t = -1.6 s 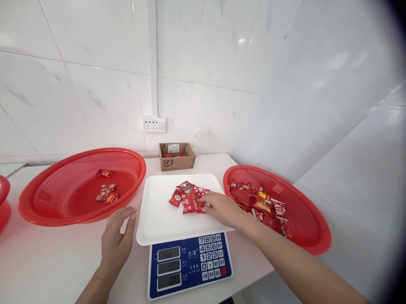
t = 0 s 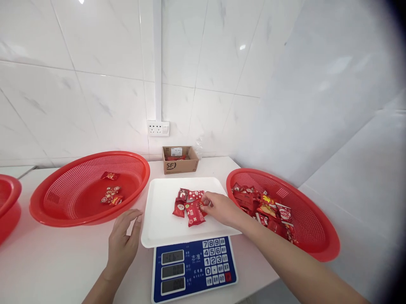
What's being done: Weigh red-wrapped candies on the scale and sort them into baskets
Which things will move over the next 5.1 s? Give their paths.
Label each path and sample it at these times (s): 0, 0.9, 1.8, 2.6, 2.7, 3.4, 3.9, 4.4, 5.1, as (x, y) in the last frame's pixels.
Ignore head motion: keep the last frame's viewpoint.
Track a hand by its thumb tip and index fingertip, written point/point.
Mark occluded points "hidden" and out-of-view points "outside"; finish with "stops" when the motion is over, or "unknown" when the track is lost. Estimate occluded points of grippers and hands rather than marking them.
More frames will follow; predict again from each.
small orange-red candy: (206, 203) (204, 215) (209, 212) hidden hidden hidden hidden hidden hidden
bunch of red candy packets: (195, 209) (194, 204) (196, 204) (197, 203) (197, 203) (201, 205) (201, 204) (193, 199) (194, 202)
left hand: (141, 219)/(142, 213) (141, 219)/(142, 214) (141, 219)/(142, 214) (138, 219)/(139, 213) (140, 219)/(139, 212) (200, 222)/(205, 218) (210, 213)/(204, 192) (202, 205)/(196, 191) (202, 201)/(197, 187)
right hand: (203, 207)/(203, 206) (195, 218)/(194, 214) (208, 211)/(193, 206) (253, 210)/(247, 205) (264, 218)/(261, 212) (267, 224)/(263, 218) stops

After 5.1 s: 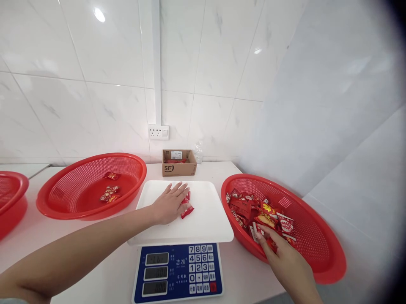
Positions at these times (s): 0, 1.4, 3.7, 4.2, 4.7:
red plastic basket: (93, 185) (93, 185) outside outside outside
red plastic basket: (11, 198) hidden outside (49, 184) (103, 178)
left hand: (191, 204)/(190, 191) (188, 210)/(187, 202) (32, 212)/(39, 199) unknown

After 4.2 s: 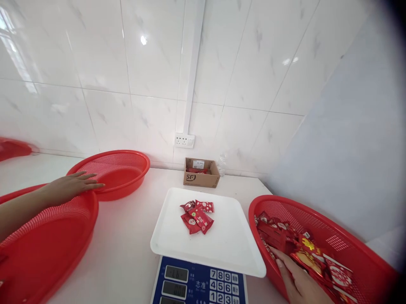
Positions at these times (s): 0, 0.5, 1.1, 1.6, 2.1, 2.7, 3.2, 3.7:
red plastic basket: (58, 240) (57, 221) stops
red plastic basket: (99, 179) (138, 180) stops
bunch of red candy packets: (202, 216) (202, 216) (202, 216) (214, 222) (201, 194) (152, 173) (139, 195) (139, 195)
pair of dark red candies: (190, 219) (190, 219) (190, 219) (190, 219) (190, 219) (190, 219) (200, 222) (194, 202)

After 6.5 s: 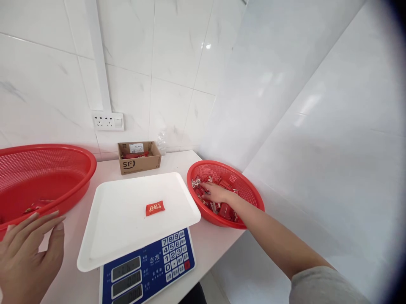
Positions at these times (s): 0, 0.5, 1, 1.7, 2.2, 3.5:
red patterned candy packet: (197, 183) (197, 183) (198, 181) (165, 187) (155, 187) (151, 192)
right hand: (204, 193)/(204, 186) (203, 189)/(202, 186) (195, 183)/(191, 173) (158, 192)/(156, 173) (156, 194)/(148, 178) (153, 216)/(150, 197)

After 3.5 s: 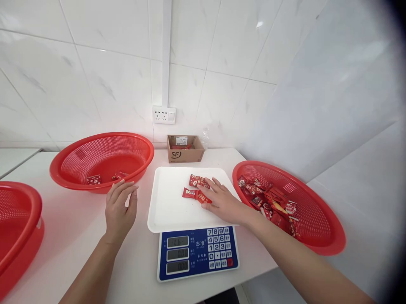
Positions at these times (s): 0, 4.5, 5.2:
right hand: (201, 204)/(197, 186) (288, 179)/(285, 173) (268, 209)/(264, 201)

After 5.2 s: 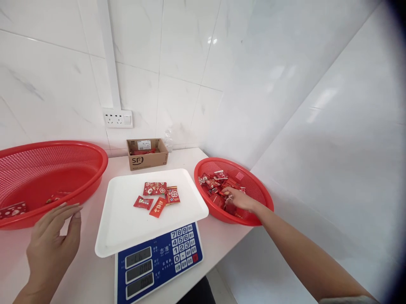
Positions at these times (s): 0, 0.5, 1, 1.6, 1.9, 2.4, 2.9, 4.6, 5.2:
red patterned candy packet: (155, 188) (155, 188) (155, 188) (155, 188) (155, 188) (154, 186) (145, 187) (147, 191) (147, 191)
red square candy packet: (173, 195) (173, 195) (173, 195) (173, 195) (173, 195) (174, 193) (168, 188) stops
dark red candy with white label: (227, 199) (228, 182) (174, 205) (161, 217) (163, 214) (167, 205) (165, 205) (164, 207) hidden
red packet with gold characters: hidden hidden hidden hidden hidden hidden hidden (215, 178) (166, 211)
right hand: (225, 199)/(221, 193) (224, 184)/(219, 178) (175, 202)/(166, 195) (170, 222)/(161, 216) (204, 205)/(200, 198) (215, 205)/(211, 199) (215, 206)/(210, 201) (213, 178)/(213, 175) (179, 210)/(172, 215)

